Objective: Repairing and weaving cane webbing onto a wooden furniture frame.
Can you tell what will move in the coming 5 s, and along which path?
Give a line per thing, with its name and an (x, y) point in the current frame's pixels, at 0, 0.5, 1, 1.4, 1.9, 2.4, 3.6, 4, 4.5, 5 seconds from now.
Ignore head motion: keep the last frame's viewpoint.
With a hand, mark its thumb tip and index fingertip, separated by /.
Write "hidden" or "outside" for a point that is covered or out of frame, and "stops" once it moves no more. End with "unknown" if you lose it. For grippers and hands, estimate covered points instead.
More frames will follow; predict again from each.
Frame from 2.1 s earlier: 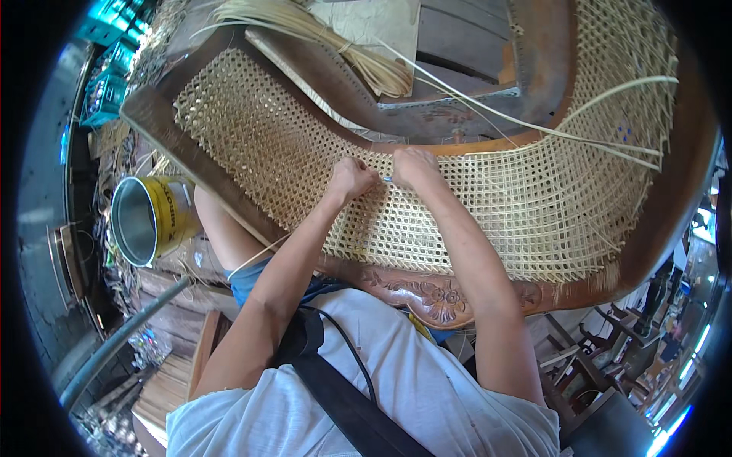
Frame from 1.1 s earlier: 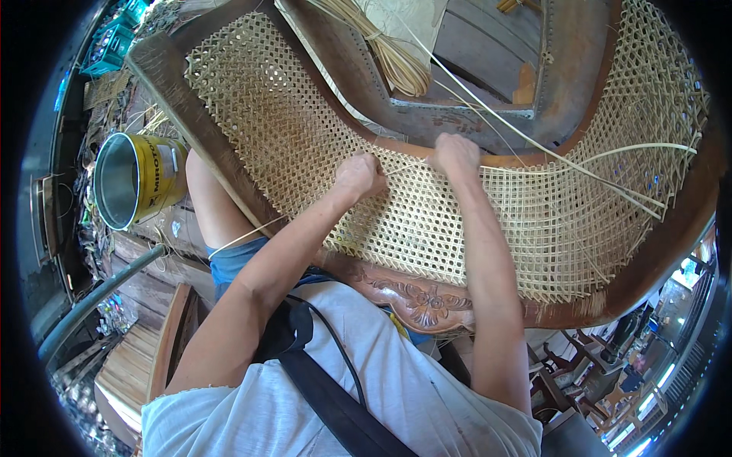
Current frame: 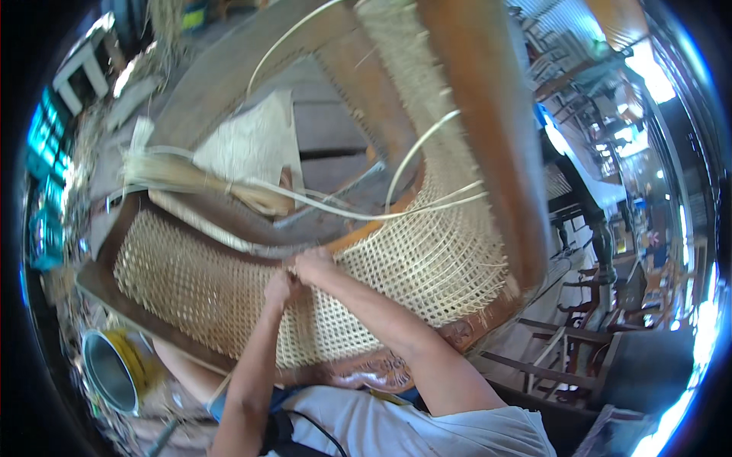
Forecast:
small metal weaving tool: hidden hidden hidden (313, 213) hidden hidden hidden (319, 263) (309, 245) (315, 222)
left hand: (299, 281)/(294, 279) (300, 286)/(293, 285) (298, 303)/(294, 303) (309, 241)/(318, 246) (302, 272)/(297, 279) (302, 274)/(295, 277) (308, 265)/(307, 270) (317, 268)/(315, 271) (310, 279)/(309, 272) (315, 246)/(321, 242)
right hand: (304, 274)/(304, 267) (320, 247)/(331, 240) (310, 266)/(300, 259) (306, 227)/(311, 232) (330, 263)/(333, 262) (315, 259)/(314, 259) (315, 256)/(316, 255) (324, 254)/(325, 249) (310, 260)/(315, 259) (317, 235)/(320, 233)

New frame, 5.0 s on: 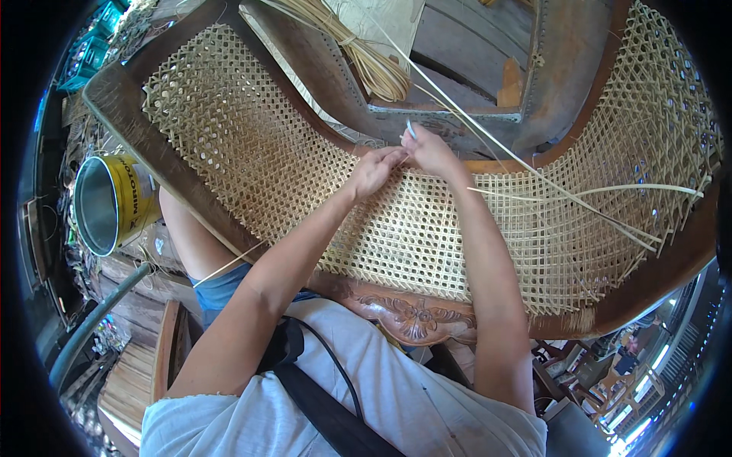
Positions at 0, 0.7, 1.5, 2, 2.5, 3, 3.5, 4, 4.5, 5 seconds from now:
small metal weaving tool: (411, 130) hidden hidden hidden (441, 149) (385, 211) (350, 171) (362, 155) (396, 149) (401, 152)
yellow-handled snips: (388, 342) (388, 342) (388, 342) (388, 342) (388, 342) (388, 342) (383, 325) (418, 305) (436, 189) (432, 186)
thin cane strand: (234, 259) (239, 263) (243, 264) (246, 265) (244, 262) (234, 254) (232, 236) (240, 240) (250, 260) (246, 265)
left hand: (398, 153)/(403, 152) (385, 166)/(375, 169) (388, 164)/(383, 165) (390, 166)/(383, 165) (391, 178)/(386, 176) (390, 195)/(400, 197) (367, 184)/(357, 197) (375, 169)/(375, 178) (404, 167)/(404, 166) (405, 163)/(403, 163)
right hand: (405, 144)/(408, 144) (410, 173)/(413, 168) (399, 164)/(401, 165) (412, 159)/(413, 160) (439, 148)/(450, 148) (393, 186)/(393, 185) (379, 337)/(379, 325) (411, 323)/(419, 285) (424, 191)/(437, 199) (417, 183)/(427, 190)

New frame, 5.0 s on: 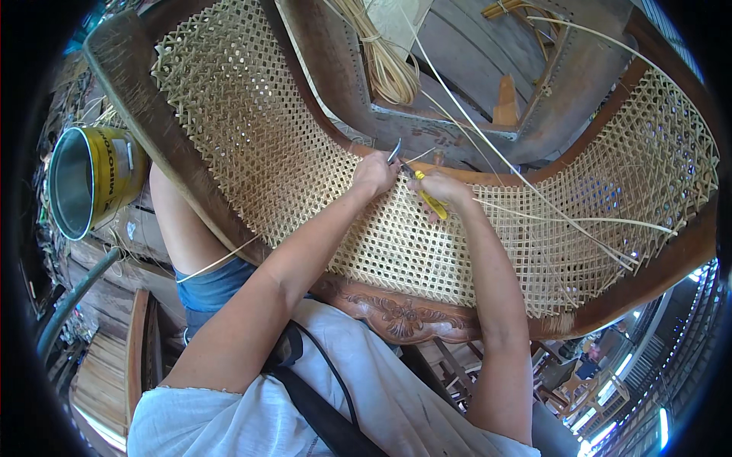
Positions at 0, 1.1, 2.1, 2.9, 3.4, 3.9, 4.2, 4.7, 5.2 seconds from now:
small metal weaving tool: (395, 152) (397, 152) (407, 171) (253, 224) (252, 213) (214, 195) (213, 196) (207, 225) (213, 224)
yellow-handled snips: (424, 190) (417, 167) (429, 167) (303, 277) (275, 261) (340, 325) (357, 347) (363, 336) (363, 336)
thin cane strand: (226, 256) (214, 248) (223, 238) (181, 278) (178, 263) hidden hidden hidden hidden
left hand: (398, 164)/(395, 163) (391, 167)/(384, 163) (392, 180)/(391, 175) (247, 234)/(238, 232) (245, 231)/(232, 228) (211, 208)/(207, 209) (211, 216)/(205, 205) (215, 226)/(208, 215) (219, 226)/(211, 213)
right hand: (409, 185)/(417, 193) (404, 175)/(408, 159) (419, 163)/(420, 155) (292, 283)/(289, 273) (261, 266)/(261, 258) (339, 340)/(344, 311) (362, 359)/(363, 338) (261, 229)/(261, 221) (264, 216)/(269, 214)

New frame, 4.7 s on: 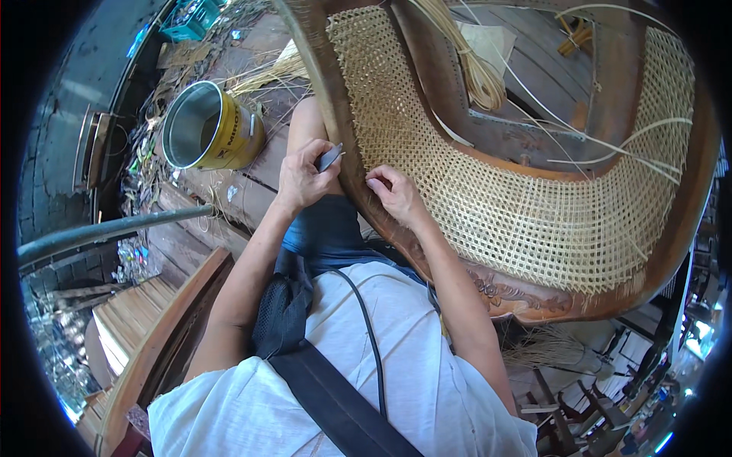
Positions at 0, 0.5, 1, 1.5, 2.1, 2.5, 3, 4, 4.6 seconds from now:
small metal weaving tool: (329, 158) (334, 159) (333, 160) (410, 172) (394, 196) (384, 184) (381, 183) (378, 182) (375, 182)
thin cane strand: hidden hidden hidden (311, 206) (372, 186) (295, 184) (292, 194) (294, 198) (296, 201)
left hand: (336, 160)/(332, 151) (339, 161)/(335, 150) (338, 162)/(334, 152) (402, 187)/(401, 180) (363, 177)/(361, 172) (363, 180)/(362, 177) (360, 181)/(358, 176) (367, 190)/(364, 188) (367, 191)/(361, 189)
right hand: (371, 181)/(371, 177) (374, 177)/(378, 178) (371, 179)/(378, 178) (407, 167)/(394, 165) (400, 196)/(400, 196) (393, 188)/(393, 189) (392, 185)/(386, 179) (385, 182)/(387, 173) (387, 179)/(384, 177)

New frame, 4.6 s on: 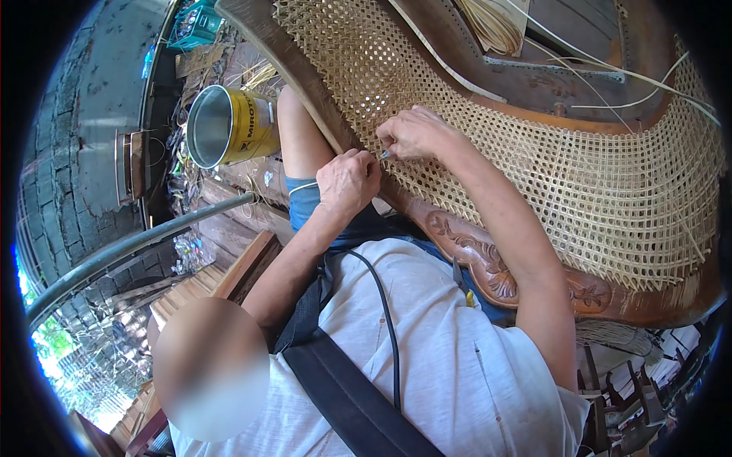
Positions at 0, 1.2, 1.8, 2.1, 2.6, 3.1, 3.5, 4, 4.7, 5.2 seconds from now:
small metal weaving tool: (384, 154) hidden hidden hidden hidden (420, 156) (393, 155) (393, 155) hidden hidden
thin cane strand: (302, 186) (308, 186) (310, 185) (312, 182) (388, 155) (365, 182) (358, 199) (359, 196) (375, 165) (350, 166)
left hand: (375, 165)/(370, 164) (382, 162)/(373, 168) (382, 159)/(371, 162) (383, 156)/(373, 159) (355, 160)/(351, 161) (389, 142)/(384, 137) (374, 141)/(368, 138) (379, 143)/(370, 140) (367, 180)/(354, 179) (323, 178)/(315, 180)
right hand: (397, 149)/(394, 147) (399, 138)/(398, 140) (393, 150)/(404, 147) (398, 150)/(408, 150) (484, 104)/(495, 118) (420, 153)/(426, 154) (405, 155)/(405, 153) (405, 156)/(408, 153) (455, 166)/(461, 164) (459, 153)/(470, 161)

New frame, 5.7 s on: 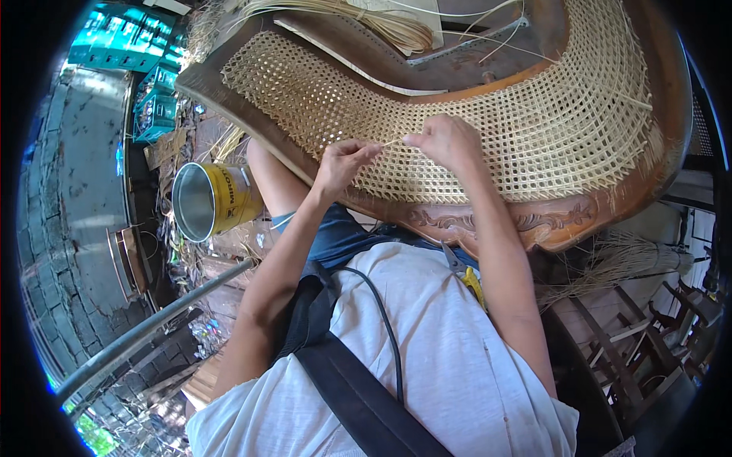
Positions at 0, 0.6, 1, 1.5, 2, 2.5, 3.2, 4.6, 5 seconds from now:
thin cane strand: (286, 218) (355, 162) (353, 167) (354, 168) (299, 216) (291, 222) (367, 157) (372, 152) (295, 222)
left hand: (375, 146)/(377, 151) (350, 160)/(341, 162) (349, 161)/(343, 163) (348, 159)/(342, 159) (359, 168)/(353, 165) (393, 142)/(394, 142) (360, 154)/(351, 155) (372, 151)/(364, 151) (380, 159)/(370, 156)
right hand: (410, 142)/(432, 147) (379, 167)/(378, 166) (384, 164)/(382, 161) (385, 163)/(382, 161) (384, 162)/(390, 160) (412, 141)/(434, 141) (390, 158)/(389, 157) (394, 152)/(390, 155) (399, 155)/(400, 153)

